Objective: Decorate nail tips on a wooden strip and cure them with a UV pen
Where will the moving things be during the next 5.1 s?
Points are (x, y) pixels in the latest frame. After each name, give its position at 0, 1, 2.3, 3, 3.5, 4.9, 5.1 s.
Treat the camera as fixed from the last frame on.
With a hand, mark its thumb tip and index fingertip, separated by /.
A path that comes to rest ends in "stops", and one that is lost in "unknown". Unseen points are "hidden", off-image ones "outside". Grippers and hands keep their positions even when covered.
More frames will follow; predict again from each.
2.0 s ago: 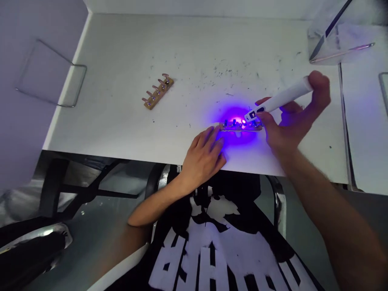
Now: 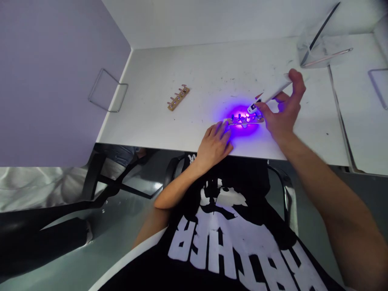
right hand: (253, 110)/(288, 76) (250, 113)/(280, 79) (251, 114)/(282, 79) (252, 113)/(286, 78) (255, 112)/(286, 78) (256, 113)/(290, 77) (254, 113)/(285, 79)

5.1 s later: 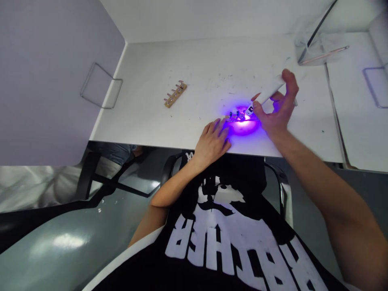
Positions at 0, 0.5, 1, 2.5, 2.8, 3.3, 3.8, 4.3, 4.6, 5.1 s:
white UV pen lamp: (267, 94) (266, 92) (266, 92) (266, 90) (267, 91) (267, 86) (255, 91) stops
right hand: (252, 110)/(283, 76) (252, 109)/(286, 75) (254, 108)/(289, 73) (253, 110)/(288, 73) (253, 111)/(288, 74) (249, 111)/(291, 66) (242, 111)/(271, 74) stops

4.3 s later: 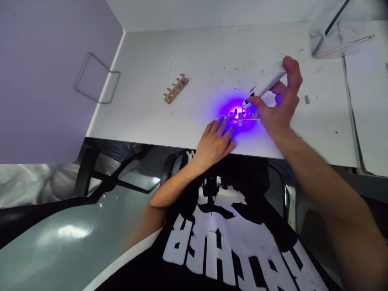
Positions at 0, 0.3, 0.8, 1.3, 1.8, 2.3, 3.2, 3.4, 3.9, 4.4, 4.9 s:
right hand: (249, 104)/(285, 64) (248, 108)/(284, 69) (248, 107)/(283, 66) (247, 107)/(282, 66) (247, 108)/(282, 67) (246, 106)/(280, 67) (246, 107)/(275, 68) (245, 112)/(276, 71) (246, 107)/(275, 70) (243, 113)/(274, 73) (248, 106)/(277, 69)

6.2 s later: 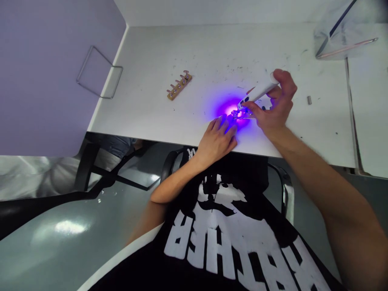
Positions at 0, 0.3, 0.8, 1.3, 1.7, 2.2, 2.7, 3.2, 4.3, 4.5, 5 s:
left hand: (234, 137)/(236, 126) (234, 137)/(236, 126) (234, 137)/(237, 125) (234, 137)/(237, 125) (234, 137)/(236, 126) (234, 137)/(237, 124) (234, 137)/(237, 125) (232, 134)/(233, 124) (235, 149)/(224, 155) stops
right hand: (243, 111)/(272, 76) (243, 113)/(273, 78) (245, 108)/(277, 74) (245, 111)/(278, 74) (244, 113)/(278, 75) (245, 111)/(277, 73) (245, 113)/(279, 75) (245, 110)/(276, 73) (244, 111)/(272, 75) (241, 113)/(269, 76) (248, 112)/(284, 71)

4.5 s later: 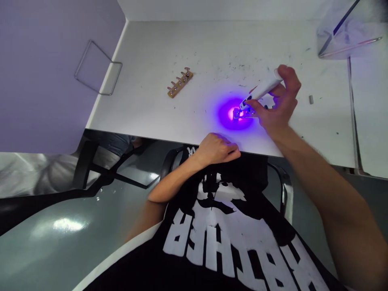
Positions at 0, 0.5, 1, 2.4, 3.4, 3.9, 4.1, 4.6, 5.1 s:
white UV pen lamp: (263, 89) (265, 87) (265, 86) (273, 86) (291, 78) (290, 86) (290, 85) (288, 87) (287, 86)
right hand: (242, 111)/(272, 74) (250, 111)/(288, 69) (244, 109)/(274, 72) (252, 110)/(291, 66) (285, 99)/(327, 53) (279, 106)/(324, 64) (278, 107)/(324, 64) (276, 106)/(317, 67) (272, 109)/(317, 65)

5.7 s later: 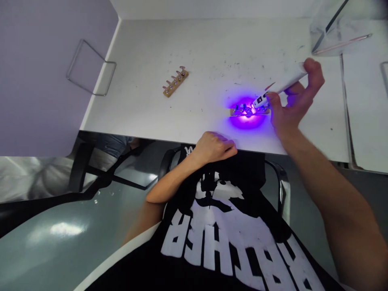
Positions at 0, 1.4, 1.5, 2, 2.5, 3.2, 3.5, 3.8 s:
white UV pen lamp: (279, 86) (289, 82) (289, 82) (288, 86) (290, 84) (291, 85) (289, 85) (288, 84)
right hand: (267, 105)/(306, 66) (271, 101)/(316, 62) (270, 102)/(316, 62) (272, 107)/(306, 69) (274, 100)/(307, 67) (269, 108)/(309, 67) (267, 105)/(307, 68) (267, 104)/(314, 66)

